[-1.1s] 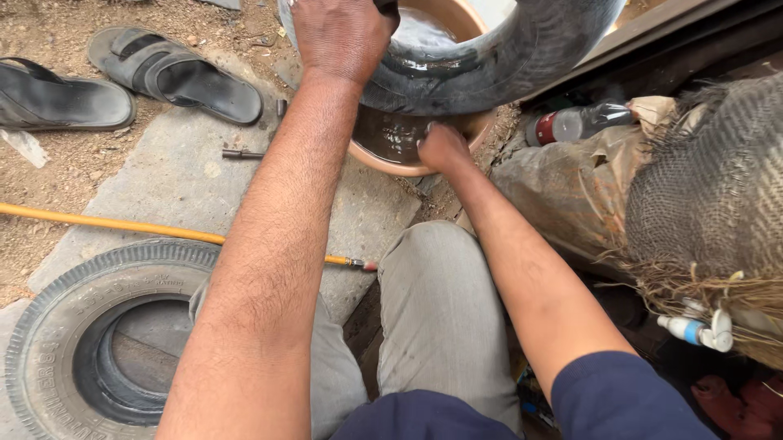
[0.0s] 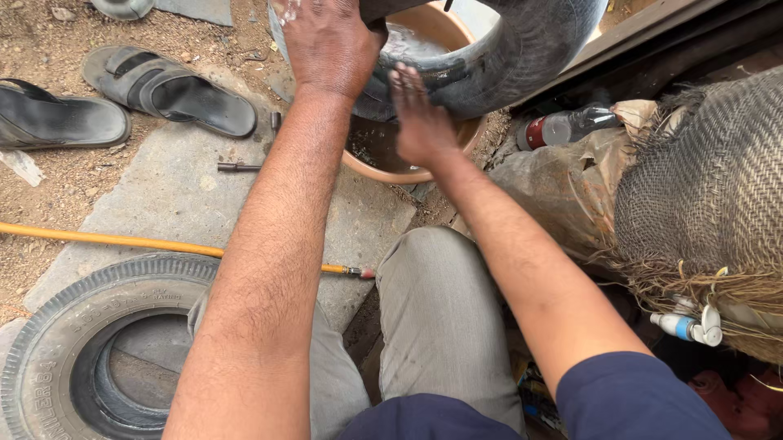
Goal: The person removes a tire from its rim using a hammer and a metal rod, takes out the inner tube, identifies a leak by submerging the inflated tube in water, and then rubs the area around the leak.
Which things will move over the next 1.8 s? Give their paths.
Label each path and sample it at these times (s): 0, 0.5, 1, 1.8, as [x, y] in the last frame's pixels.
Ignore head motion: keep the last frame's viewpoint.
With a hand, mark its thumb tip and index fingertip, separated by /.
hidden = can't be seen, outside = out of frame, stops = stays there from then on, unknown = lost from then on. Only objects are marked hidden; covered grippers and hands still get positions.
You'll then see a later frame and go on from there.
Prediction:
inflated black inner tube: [471, 67] [472, 65] [472, 63] [459, 51]
right hand: [421, 127]/[400, 73] [432, 127]/[435, 68] [411, 103]/[416, 58] [395, 116]/[401, 71]

